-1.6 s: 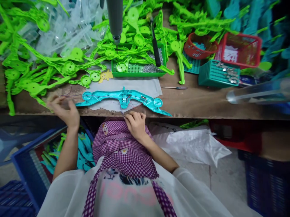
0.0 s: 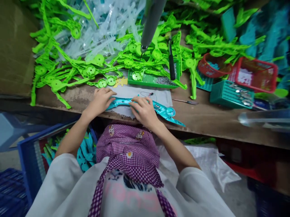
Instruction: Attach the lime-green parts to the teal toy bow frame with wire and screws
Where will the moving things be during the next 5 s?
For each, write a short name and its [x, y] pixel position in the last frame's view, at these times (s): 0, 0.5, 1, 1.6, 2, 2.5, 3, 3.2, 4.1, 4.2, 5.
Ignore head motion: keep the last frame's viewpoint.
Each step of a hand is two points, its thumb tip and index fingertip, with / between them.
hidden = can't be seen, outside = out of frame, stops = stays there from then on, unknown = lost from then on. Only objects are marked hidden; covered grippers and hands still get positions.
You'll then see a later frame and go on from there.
teal toy bow frame: [140, 104] [137, 104] [137, 104] [145, 104] [147, 105] [145, 104] [136, 101] [139, 104] [135, 104] [136, 103] [143, 105]
lime-green plastic bow arm: [57, 86] [57, 86] [57, 86] [57, 86] [57, 86] [57, 86] [53, 85] [60, 89] [103, 93] [123, 92] [122, 104]
thin red and black wire: [122, 98] [118, 101] [116, 100] [107, 97] [105, 99] [104, 99] [94, 98] [97, 100] [92, 98] [92, 98] hidden
left hand: [114, 99]/[116, 95] [100, 101]/[100, 100] [98, 93]/[99, 92] [97, 92]/[93, 95] [98, 95]/[93, 98] [97, 94]/[98, 95] [66, 91]/[57, 81] [64, 89]/[62, 84] [100, 104]/[105, 101] [99, 110]/[97, 104] [105, 98]/[106, 93]
right hand: [133, 107]/[130, 104] [130, 105]/[130, 99] [130, 105]/[130, 99] [137, 106]/[137, 100] [139, 106]/[138, 100] [133, 98]/[131, 97] [110, 102]/[108, 104] [108, 107]/[106, 109] [97, 88]/[107, 94] [116, 92]/[123, 99] [119, 100]/[125, 107]

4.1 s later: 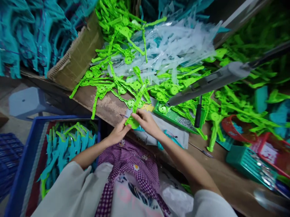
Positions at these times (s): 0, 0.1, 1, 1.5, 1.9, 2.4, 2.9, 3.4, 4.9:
teal toy bow frame: [163, 139] [164, 138] [165, 138] [166, 137] [167, 138] [168, 139] [168, 141] [169, 142] [175, 148]
lime-green plastic bow arm: [135, 115] [153, 121] [148, 131] [132, 116] [136, 117] [131, 116] [139, 115] [131, 121] [134, 117]
thin red and black wire: [124, 116] [124, 116] hidden hidden hidden hidden hidden hidden [167, 146]
left hand: [130, 124]/[132, 121] [126, 127]/[125, 120] [131, 116]/[133, 112] [129, 129]/[130, 129] [124, 102]/[126, 98] [126, 129]/[127, 119] [129, 120]/[129, 120] [124, 139]/[121, 136] [142, 146]/[142, 142]
right hand: [134, 111]/[138, 117] [148, 120]/[149, 126] [147, 127]/[148, 133] [132, 115]/[131, 117] [137, 118]/[136, 122] [129, 115]/[131, 118] [136, 110]/[140, 116] [130, 119]/[132, 122] [198, 129]/[185, 124]

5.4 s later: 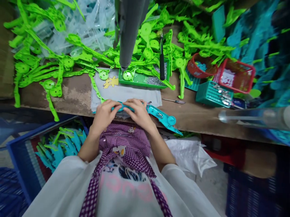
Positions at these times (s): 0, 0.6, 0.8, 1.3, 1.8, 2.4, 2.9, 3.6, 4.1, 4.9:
lime-green plastic bow arm: [101, 97] [100, 95] [99, 96] [102, 100] [102, 100] [93, 95] [93, 94] [93, 96] [104, 103] [105, 102]
thin red and black wire: [122, 107] [123, 105] [123, 104] [98, 103] [97, 101] [89, 103] [116, 94] [93, 101] [96, 87] [96, 87]
left hand: [121, 107]/[122, 107] [116, 103]/[115, 103] [113, 103]/[112, 104] [93, 101]/[91, 102] [91, 100]/[90, 101] [92, 103]/[94, 99] [99, 106]/[103, 105] [89, 99]/[90, 101] [97, 94]/[96, 83] [99, 95]/[96, 82]
right hand: [126, 106]/[123, 106] [131, 106]/[132, 109] [131, 106]/[133, 109] [130, 106]/[134, 109] [130, 106]/[134, 109] [91, 105]/[93, 98] [88, 99]/[85, 90] [89, 102]/[96, 104] [93, 84]/[97, 86] [94, 88]/[97, 86]

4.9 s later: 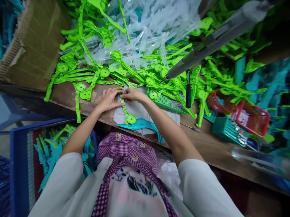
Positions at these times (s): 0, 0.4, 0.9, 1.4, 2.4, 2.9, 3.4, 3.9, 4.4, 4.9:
thin red and black wire: [122, 96] [123, 97] [123, 99] [123, 99] [127, 103] [127, 106] [125, 105] [124, 105] [125, 104] [125, 102]
left hand: [124, 105]/[123, 92] [124, 104]/[123, 93] [124, 104]/[123, 93] [120, 97]/[123, 93] stops
right hand: [120, 97]/[125, 97] [123, 95]/[125, 96] [125, 96]/[125, 97] [124, 100]/[120, 101] [132, 104]/[132, 106] [130, 107]/[129, 108] [127, 108]/[126, 109] [126, 107]/[126, 109] [125, 105]/[129, 107] [127, 109]/[127, 109]

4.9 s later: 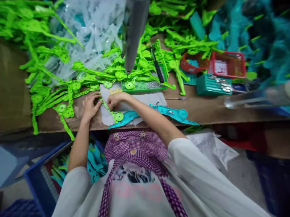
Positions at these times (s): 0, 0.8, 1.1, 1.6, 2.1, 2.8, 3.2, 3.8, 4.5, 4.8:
thin red and black wire: [107, 105] [108, 108] [108, 107] [128, 108] [111, 111] [113, 115] [116, 115] [118, 114] stops
left hand: [102, 100]/[101, 96] [102, 101]/[102, 97] [102, 101]/[102, 97] [103, 104]/[102, 97] [103, 104]/[102, 98] [103, 104]/[102, 98] [105, 108]/[105, 102] [110, 116]/[115, 113] stops
right hand: [110, 110]/[111, 111] [111, 111]/[113, 110] [108, 107]/[110, 105] [106, 108]/[108, 105] [111, 108]/[112, 105] [116, 122]/[117, 122] [120, 121]/[118, 120] [122, 117]/[122, 118] [123, 113]/[124, 112] [124, 114]/[122, 113]

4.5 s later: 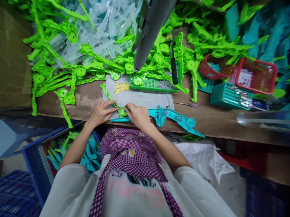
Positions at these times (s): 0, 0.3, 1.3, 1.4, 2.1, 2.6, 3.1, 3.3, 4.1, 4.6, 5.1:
thin red and black wire: [122, 109] [122, 109] [133, 111] [133, 111] [136, 112] [136, 111] [141, 110] [140, 110] hidden hidden hidden
left hand: [112, 111]/[119, 109] [113, 111]/[118, 109] [113, 111]/[119, 109] [113, 111]/[118, 109] [133, 112]/[132, 114] [134, 111]/[132, 114] [132, 111]/[131, 114] [132, 112]/[132, 114] [116, 134]/[119, 130] [97, 90]/[93, 83] [116, 102]/[114, 96]
right hand: [126, 108]/[127, 108] [126, 110]/[125, 108] [139, 114]/[135, 111] [139, 113]/[136, 111] [139, 111]/[138, 110] [141, 109]/[142, 110] [149, 109]/[149, 112] [148, 109]/[148, 111] [132, 117]/[133, 113] [131, 120]/[130, 112] [132, 119]/[130, 111]

